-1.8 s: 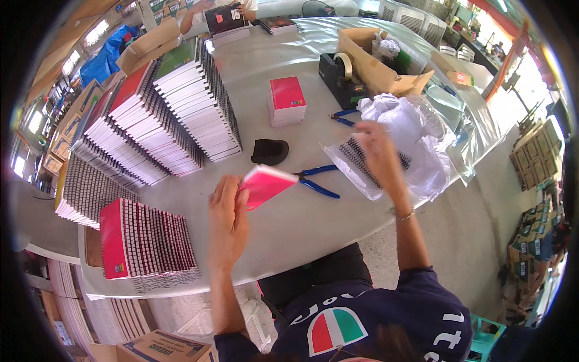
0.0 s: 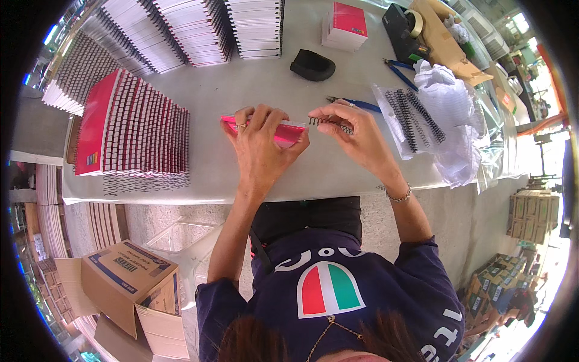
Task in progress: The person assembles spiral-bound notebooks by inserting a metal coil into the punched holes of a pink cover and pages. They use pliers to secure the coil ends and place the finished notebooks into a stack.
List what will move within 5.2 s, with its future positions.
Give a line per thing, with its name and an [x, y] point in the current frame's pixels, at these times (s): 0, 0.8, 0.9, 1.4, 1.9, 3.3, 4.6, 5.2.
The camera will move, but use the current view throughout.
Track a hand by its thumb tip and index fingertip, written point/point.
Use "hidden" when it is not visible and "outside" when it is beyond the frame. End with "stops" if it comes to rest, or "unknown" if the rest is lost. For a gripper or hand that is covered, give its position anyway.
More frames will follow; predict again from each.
pink notebook: [270, 132] [265, 124] [265, 124] [265, 125] [252, 127] [262, 133] [268, 140] [273, 128]
black spiral coil: [331, 124] [317, 114] [317, 111] [321, 118] [315, 137] [300, 142] [278, 137] [279, 117]
black rubber pad: [313, 65] [313, 65] [313, 65] [308, 63] [308, 118] [287, 119] [260, 119] [273, 106]
left hand: [299, 133]/[285, 123] [280, 120]/[276, 107] [276, 121]/[272, 103] [280, 127]/[253, 111] [276, 134]/[239, 110] [261, 132]/[238, 96] [254, 133]/[249, 100] [252, 124]/[250, 120]
right hand: [321, 128]/[315, 116] [309, 116]/[310, 112] [309, 113]/[309, 111] [307, 87]/[309, 79] [316, 101]/[319, 114] [305, 126]/[311, 127] [281, 123]/[284, 124] [350, 121]/[363, 98]

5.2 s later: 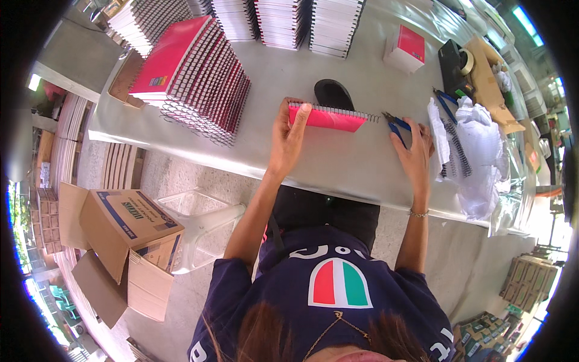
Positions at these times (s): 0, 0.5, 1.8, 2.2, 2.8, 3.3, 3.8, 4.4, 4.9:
pink notebook: [327, 119] [329, 117] [309, 115] [145, 31] [159, 53] [165, 69] [175, 50] stops
pink notebook: [412, 43] [412, 43] [412, 43] [412, 43] [412, 43] [412, 43] [412, 43] [398, 60] [346, 134]
black spiral coil: [335, 110] [335, 106] [314, 95] [111, 24] [178, 45] [182, 69] hidden hidden hidden
blue-handled pliers: [398, 128] [320, 141] [360, 145] [390, 127] stops
left hand: [310, 109]/[307, 106] [304, 117]/[311, 105] [282, 121]/[278, 109] [96, 45]/[103, 37] [193, 2]/[209, 6] [219, 20]/[226, 28] [227, 8]/outside [380, 75]/[368, 44] [328, 127]/[354, 113]
right hand: [393, 134]/[409, 118] [317, 154]/[333, 126] [361, 143]/[356, 134] [392, 126]/[396, 115] [406, 119]/[407, 107] [411, 110]/[411, 104] [426, 49]/[427, 55] [417, 85]/[416, 78] [461, 162]/[467, 158]

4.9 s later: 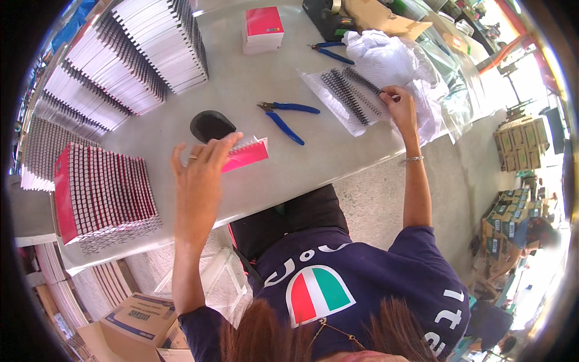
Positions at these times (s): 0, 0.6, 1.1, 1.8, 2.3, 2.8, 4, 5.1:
pink notebook: [237, 156] [236, 166] [237, 162] [235, 162] [236, 161] [222, 165] [205, 179] [220, 171]
black spiral coil: [364, 82] [382, 71] [357, 77] [283, 147] [281, 146] [262, 154] [278, 177] [255, 176]
black rubber pad: [212, 127] [212, 127] [212, 127] [212, 127] [212, 127] [212, 127] [248, 158] [233, 158]
left hand: [217, 161]/[232, 133] [272, 164]/[243, 155] [270, 153]/[239, 150] [268, 154]/[244, 150] [265, 156]/[241, 144] [230, 163]/[201, 153] [223, 178]/[188, 164] [230, 175]/[184, 144]
right hand: [383, 95]/[386, 87] [396, 80]/[401, 77] [372, 70]/[363, 65] [284, 147]/[280, 137] [282, 147]/[280, 141] [253, 151]/[249, 148] [260, 150]/[266, 158] [237, 146]/[247, 147]

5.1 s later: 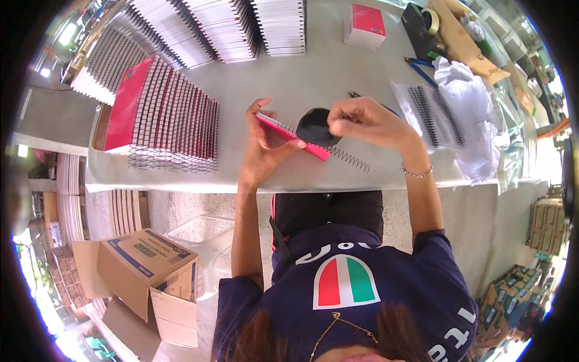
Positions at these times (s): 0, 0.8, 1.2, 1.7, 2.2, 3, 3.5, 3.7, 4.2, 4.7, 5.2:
pink notebook: [292, 138] [295, 132] [302, 121] [307, 122] [309, 123] [309, 123] [114, 86] [124, 92] [127, 99] [129, 87] [131, 86]
black spiral coil: [333, 151] [306, 130] [307, 108] [313, 109] [312, 107] [310, 108] [85, 78] [100, 87] [107, 96] hidden hidden
black rubber pad: [318, 128] [292, 99] [297, 101] stops
blue-handled pliers: [373, 104] [373, 104] [368, 105] [355, 117] [349, 142] [315, 169] [381, 108] stops
left hand: [304, 143]/[265, 100] [303, 136]/[271, 98] [282, 120]/[274, 110] [281, 126]/[277, 117] [284, 132]/[281, 120] [279, 144]/[279, 127] [78, 115]/[78, 111] [92, 114]/[93, 115] [99, 124]/[103, 129] [145, 89]/[106, 68] [159, 92]/[123, 55]
right hand: [328, 117]/[333, 123] [299, 105]/[304, 106] [378, 119]/[384, 98] [359, 128]/[375, 105] [339, 151]/[351, 122] [305, 157]/[307, 177] [373, 111]/[383, 96] stops

